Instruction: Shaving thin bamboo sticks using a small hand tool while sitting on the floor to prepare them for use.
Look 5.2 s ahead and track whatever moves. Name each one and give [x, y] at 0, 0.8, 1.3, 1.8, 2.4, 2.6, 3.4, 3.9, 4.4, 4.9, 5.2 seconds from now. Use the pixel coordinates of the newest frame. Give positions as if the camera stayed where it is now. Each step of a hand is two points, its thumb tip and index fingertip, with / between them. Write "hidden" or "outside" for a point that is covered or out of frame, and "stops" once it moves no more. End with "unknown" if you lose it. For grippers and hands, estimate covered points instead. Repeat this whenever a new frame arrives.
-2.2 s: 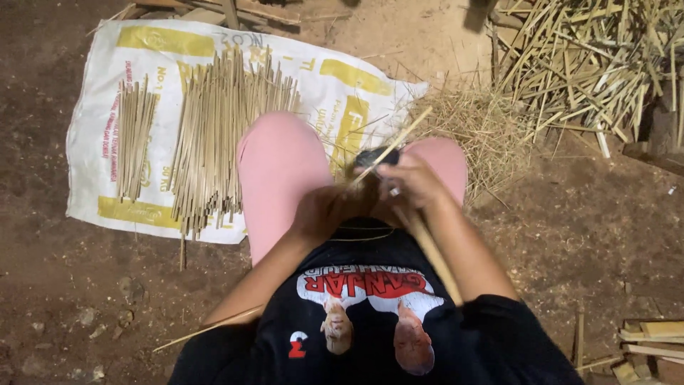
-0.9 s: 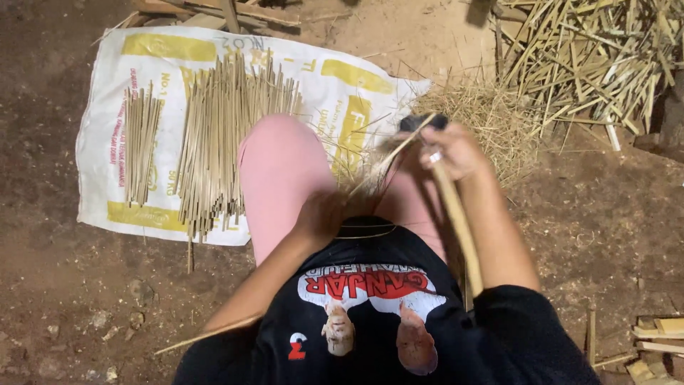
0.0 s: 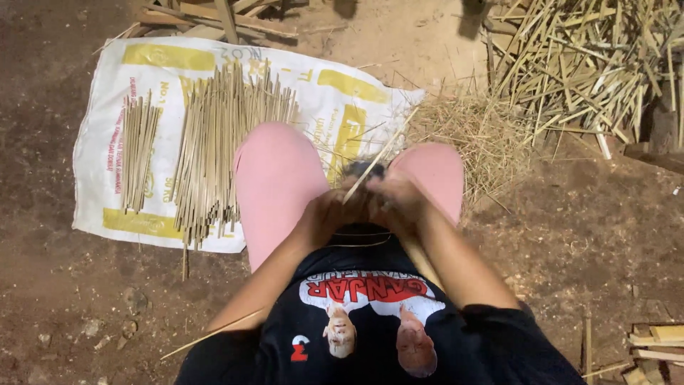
wooden-handled knife: [407, 242] [431, 229] [414, 250] [402, 247] [408, 237] [429, 234] [409, 236] [406, 240] [400, 240] [427, 223] [422, 223]
thin bamboo stick: [376, 160] [373, 175] [378, 173] [378, 169] [357, 175] [352, 175] [355, 176] [354, 180] [351, 185] [349, 178] [345, 182]
left hand: [344, 198]/[356, 206] [331, 213]/[340, 221] [340, 211]/[350, 210] [354, 209]/[357, 202] [356, 185]/[355, 183] [348, 185]/[347, 184] [353, 184]/[346, 188] [356, 191]/[346, 189] [345, 185]/[345, 187] [335, 192]/[328, 182] [352, 194]/[337, 200]
right hand: [373, 171]/[385, 187] [392, 161]/[406, 173] [361, 185]/[368, 188] [368, 181]/[374, 187] [370, 172]/[378, 173] [401, 151]/[406, 157] [376, 163]/[375, 158] [368, 169]/[373, 173] [357, 169]/[375, 191] [396, 151]/[405, 162] [388, 154]/[395, 161]

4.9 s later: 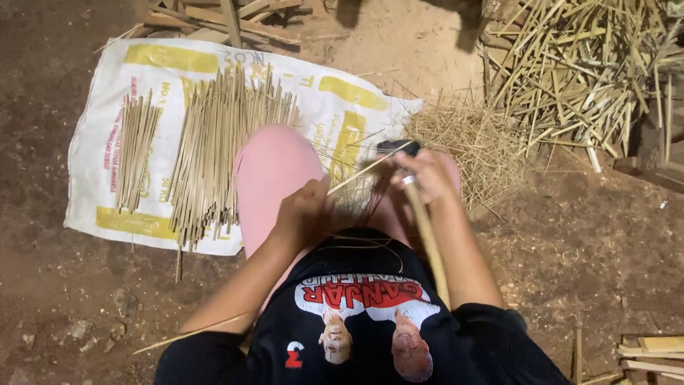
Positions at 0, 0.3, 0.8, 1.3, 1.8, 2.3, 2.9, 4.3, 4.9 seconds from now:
wooden-handled knife: [425, 227] [420, 227] [397, 243] [423, 219] [405, 225] [420, 232] [442, 215] [415, 237] [439, 217]
thin bamboo stick: [348, 180] [344, 184] [348, 191] [241, 165] [314, 178] [360, 168] [376, 167] [363, 175] [370, 174]
left hand: [335, 194]/[328, 184] [351, 196]/[336, 202] [354, 197]/[342, 210] [220, 152]/[242, 148] [314, 187]/[312, 171] [325, 193]/[326, 187] [353, 206]/[342, 206] [336, 206]/[328, 219] [349, 204]/[340, 217]
right hand: [396, 154]/[404, 166] [388, 157]/[394, 165] [357, 181]/[363, 185] [411, 154]/[417, 156] [384, 155]/[393, 164] [388, 158]/[393, 169] [435, 129]/[439, 132] [374, 168]/[386, 174] [410, 141]/[415, 139]

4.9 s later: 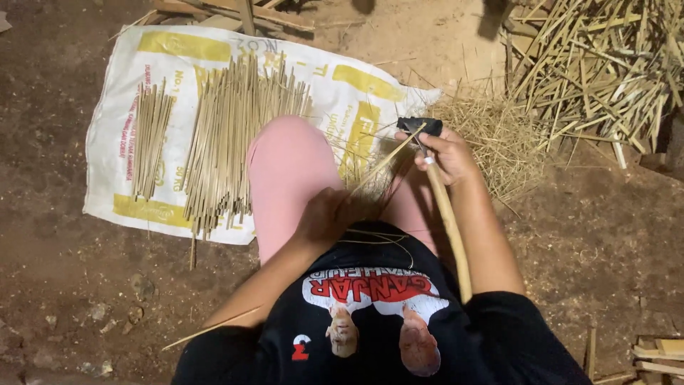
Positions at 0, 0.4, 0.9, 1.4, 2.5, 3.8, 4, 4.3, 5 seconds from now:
wooden-handled knife: [447, 214] [409, 232] [400, 237] [405, 240] [452, 211] [446, 215] [402, 236] [432, 219] [409, 229]
thin bamboo stick: [377, 168] [364, 170] [362, 176] [363, 177] [371, 179] [353, 182] [356, 182] [350, 182] [337, 186]
left hand: [355, 199]/[345, 212] [350, 194]/[341, 210] [346, 194]/[335, 212] [352, 193]/[349, 207] [351, 209]/[356, 200] [345, 196]/[336, 204] [349, 194]/[339, 201] [346, 194]/[336, 200] [340, 192]/[330, 202]
right hand: [419, 135]/[424, 133] [377, 171]/[379, 175] [366, 180]/[369, 178] [364, 179]/[368, 186] [424, 129]/[427, 131] [418, 132]/[426, 137] [363, 171]/[376, 191] [394, 149]/[411, 154] [370, 165]/[386, 177]

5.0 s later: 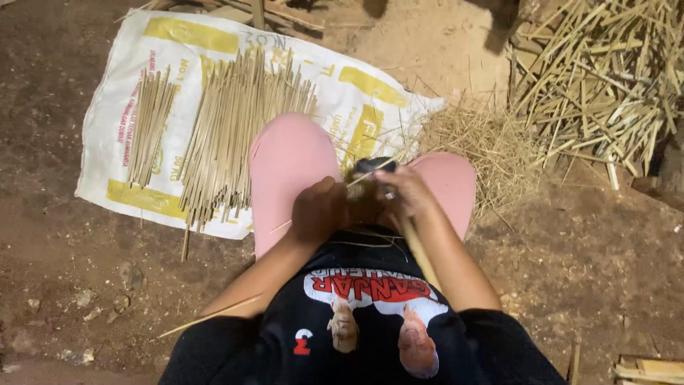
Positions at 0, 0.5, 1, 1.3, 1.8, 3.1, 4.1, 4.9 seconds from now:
wooden-handled knife: [411, 235] [478, 227] [442, 228] [428, 237] [466, 217] [473, 213] [477, 217] [485, 217]
thin bamboo stick: [342, 187] [314, 186] [377, 171] [411, 150] [398, 161] [391, 169] [334, 184] [345, 176]
left hand: [344, 193]/[334, 202] [320, 167]/[310, 175] [369, 187]/[369, 170] [344, 201]/[348, 187] [333, 202]/[337, 200] [329, 206]/[337, 221] [273, 224]/[282, 236] [310, 203]/[316, 204]
right hand: [378, 169]/[392, 182] [488, 136]/[482, 141] [428, 136]/[436, 146] [398, 162]/[385, 165] [454, 124]/[452, 121] [459, 123]/[466, 136] [475, 125]/[480, 129] [485, 114]/[490, 121]

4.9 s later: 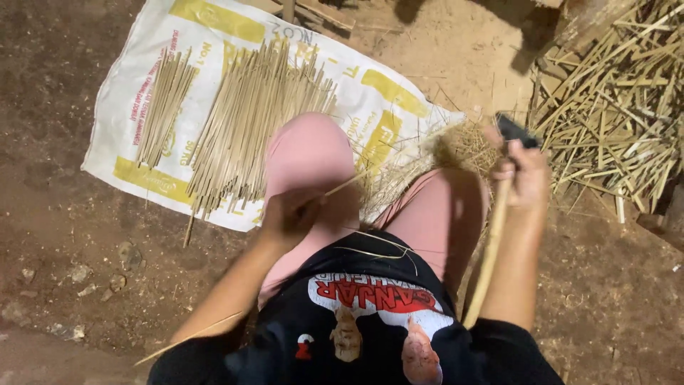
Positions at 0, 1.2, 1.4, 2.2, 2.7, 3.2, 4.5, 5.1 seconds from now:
wooden-handled knife: [495, 233] [462, 222] [447, 198] [276, 132] [253, 128] [342, 156] [468, 258] [460, 257]
thin bamboo stick: [358, 176] [384, 164] [353, 145] [182, 146] [170, 136] hidden hidden hidden
left hand: [320, 200]/[326, 202] [308, 202]/[313, 203] [280, 193]/[285, 187] [163, 189]/[162, 184] [153, 174]/[156, 179] [126, 171]/[113, 158] [135, 210]/[132, 203] [146, 254]/[139, 258]
right hand: [506, 130]/[510, 138] [464, 138]/[462, 139] [434, 111]/[433, 109] [210, 80]/[210, 81] [201, 77]/[204, 78] [300, 119]/[305, 130] [459, 209]/[448, 209] [450, 203]/[445, 203]

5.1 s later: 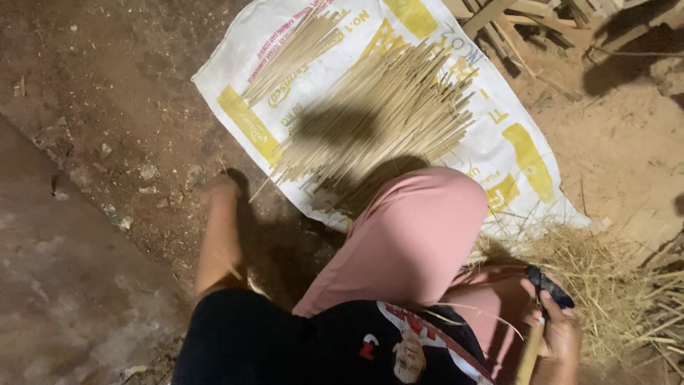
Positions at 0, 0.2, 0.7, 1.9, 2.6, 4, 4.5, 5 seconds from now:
wooden-handled knife: [531, 351] [523, 348] [522, 384] outside [540, 360] [554, 382] [501, 342] [580, 375]
flat bamboo stick: hidden hidden hidden [489, 224] hidden [528, 276] [545, 263] [540, 262]
left hand: [232, 186]/[223, 186] [307, 210]/[308, 203] [295, 119]/[296, 119] [442, 228]/[449, 225] [438, 245]/[433, 224] [496, 285]/[486, 276] [494, 269]/[491, 263] [475, 273]/[471, 271]
right hand: [547, 294]/[539, 290] [543, 288]/[541, 274] [550, 328]/[539, 323] [612, 312]/[606, 300] [586, 292]/[584, 287] [610, 306]/[604, 310] [512, 266]/[510, 267] [641, 288]/[650, 295]

